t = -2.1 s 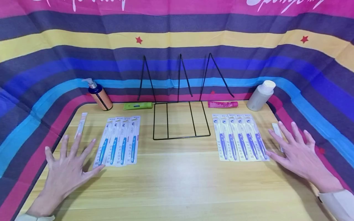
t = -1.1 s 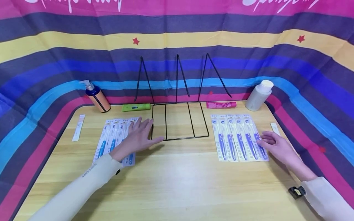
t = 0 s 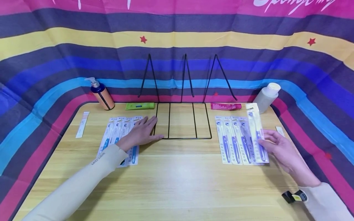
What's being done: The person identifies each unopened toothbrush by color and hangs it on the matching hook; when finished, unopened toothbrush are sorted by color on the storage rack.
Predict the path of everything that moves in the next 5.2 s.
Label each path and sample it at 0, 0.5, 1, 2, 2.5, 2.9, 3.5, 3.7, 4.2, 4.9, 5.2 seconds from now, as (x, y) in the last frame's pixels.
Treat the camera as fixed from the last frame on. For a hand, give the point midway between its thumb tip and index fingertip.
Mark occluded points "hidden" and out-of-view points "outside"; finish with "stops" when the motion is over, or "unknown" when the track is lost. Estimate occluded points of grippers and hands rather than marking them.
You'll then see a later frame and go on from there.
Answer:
packaged purple toothbrush: (257, 133) (209, 123) (193, 114) (185, 81) (184, 78) stops
packaged purple toothbrush: (248, 139) (248, 139) (248, 139) (248, 139) (248, 139) (248, 139) (253, 143) (257, 143) (246, 137) (204, 115) (192, 112)
right hand: (259, 138) (216, 135) (198, 124) (188, 89) (215, 98) (249, 117) (255, 142) (257, 141) (245, 136) (207, 123) (195, 120)

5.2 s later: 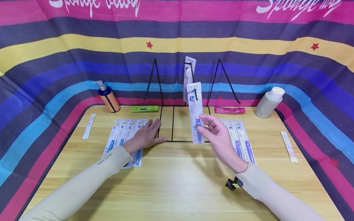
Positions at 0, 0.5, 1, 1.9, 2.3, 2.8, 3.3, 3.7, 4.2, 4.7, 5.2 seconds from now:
packaged purple toothbrush: (196, 114) (192, 93) (192, 87) stops
packaged purple toothbrush: (245, 142) (245, 142) (245, 142) (245, 142) (251, 147) (255, 140) (221, 131) (212, 119) (199, 116) (192, 95) (191, 90)
right hand: (199, 122) (192, 99) (200, 96) (250, 140) (250, 146) (249, 139) (221, 136) (208, 127) (198, 122) (191, 102) (199, 100)

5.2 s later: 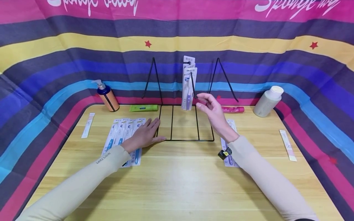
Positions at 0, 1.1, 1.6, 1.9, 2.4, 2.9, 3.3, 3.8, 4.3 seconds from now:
packaged purple toothbrush: (232, 125) (235, 144) (239, 147) (240, 147) (219, 132) (200, 116) (192, 104) (189, 96) (189, 96)
right hand: (198, 99) (240, 147) (243, 149) (243, 145) (223, 139) (204, 128) (194, 116) (199, 111) (225, 134)

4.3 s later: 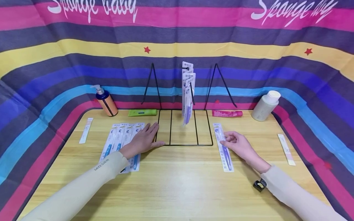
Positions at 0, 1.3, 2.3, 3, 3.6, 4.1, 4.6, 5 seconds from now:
packaged purple toothbrush: (223, 147) (214, 134) (189, 107) stops
packaged blue toothbrush: (109, 144) (109, 144) (109, 144) (109, 144) (109, 144) (106, 150) (103, 146) (115, 130)
right hand: (223, 138) (217, 144) (192, 118) (209, 131) unknown

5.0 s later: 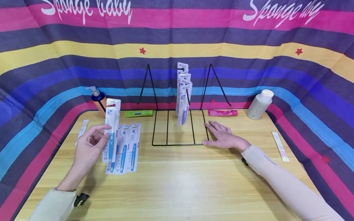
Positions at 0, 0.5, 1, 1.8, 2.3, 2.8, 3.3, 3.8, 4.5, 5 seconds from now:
packaged blue toothbrush: (111, 131) (135, 126) (142, 121) (149, 87) stops
packaged blue toothbrush: (112, 167) (112, 167) (112, 167) (112, 167) (112, 167) (112, 167) (117, 148) (115, 138) (136, 124) (145, 117)
left hand: (105, 132) (126, 134) (135, 127) (147, 92) (135, 106) (115, 135) (112, 143) (107, 135) (126, 133) (139, 121)

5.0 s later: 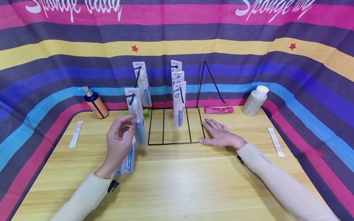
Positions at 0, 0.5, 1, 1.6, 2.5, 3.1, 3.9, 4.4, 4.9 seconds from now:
packaged blue toothbrush: (137, 117) (142, 93) stops
packaged blue toothbrush: (119, 169) (119, 169) (119, 169) (119, 169) (117, 150) (119, 129) (136, 123) (141, 99) (142, 94)
left hand: (132, 120) (138, 99) (132, 102) (117, 137) (114, 145) (113, 133) (131, 129) (137, 108) (129, 115)

